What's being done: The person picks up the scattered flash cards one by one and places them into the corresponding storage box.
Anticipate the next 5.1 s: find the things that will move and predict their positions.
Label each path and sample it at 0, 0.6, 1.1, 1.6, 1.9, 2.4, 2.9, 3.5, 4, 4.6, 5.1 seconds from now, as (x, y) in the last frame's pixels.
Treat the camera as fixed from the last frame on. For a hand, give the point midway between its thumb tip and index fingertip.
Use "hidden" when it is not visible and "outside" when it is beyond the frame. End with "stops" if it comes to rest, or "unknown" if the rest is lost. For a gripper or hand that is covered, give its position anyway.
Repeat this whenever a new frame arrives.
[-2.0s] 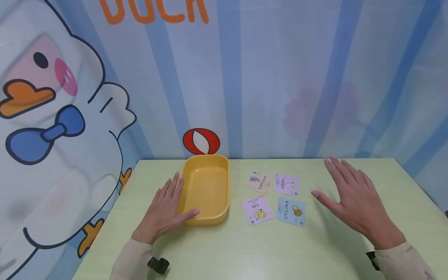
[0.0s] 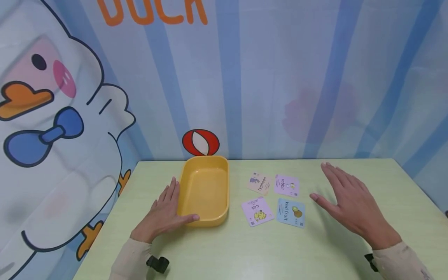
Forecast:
right hand: (309, 178) (305, 179) (303, 181) (301, 184) (301, 185) (298, 189) (294, 191) (290, 197) (289, 201) (290, 203) (289, 207)

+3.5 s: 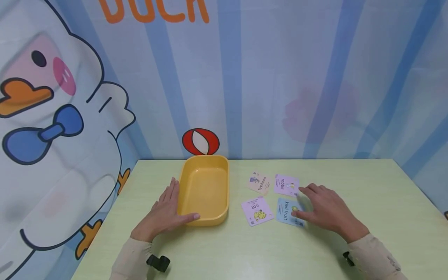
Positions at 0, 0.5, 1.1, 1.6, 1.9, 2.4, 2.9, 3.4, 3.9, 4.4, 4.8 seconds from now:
right hand: (290, 197) (289, 201) (289, 203) stops

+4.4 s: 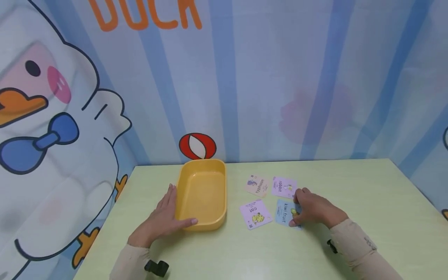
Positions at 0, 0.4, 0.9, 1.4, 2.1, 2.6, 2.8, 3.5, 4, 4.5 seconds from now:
light blue kiwi fruit flash card: (289, 214) (289, 214) (289, 214) (289, 213) (293, 213) (294, 215) (293, 215) (293, 207) (292, 198) (288, 191)
right hand: (286, 208) (287, 208) (287, 208) (287, 208) (289, 205) (288, 203) (288, 202) (287, 193) (287, 185) (286, 179)

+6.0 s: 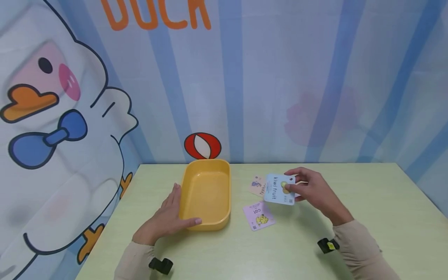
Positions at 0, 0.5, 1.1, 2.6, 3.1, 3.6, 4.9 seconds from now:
light blue kiwi fruit flash card: (279, 189) (273, 188) (266, 188) (253, 190) (247, 190) (240, 190) (227, 192)
right hand: (280, 178) (273, 177) (267, 177) (253, 178) (248, 178) (242, 178) (230, 180)

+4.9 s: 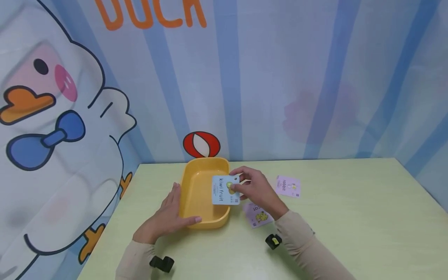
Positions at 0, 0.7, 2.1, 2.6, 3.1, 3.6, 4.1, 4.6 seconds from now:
light blue kiwi fruit flash card: (226, 190) (220, 190) (213, 194) (212, 195) stops
right hand: (229, 178) (223, 179) (216, 183) stops

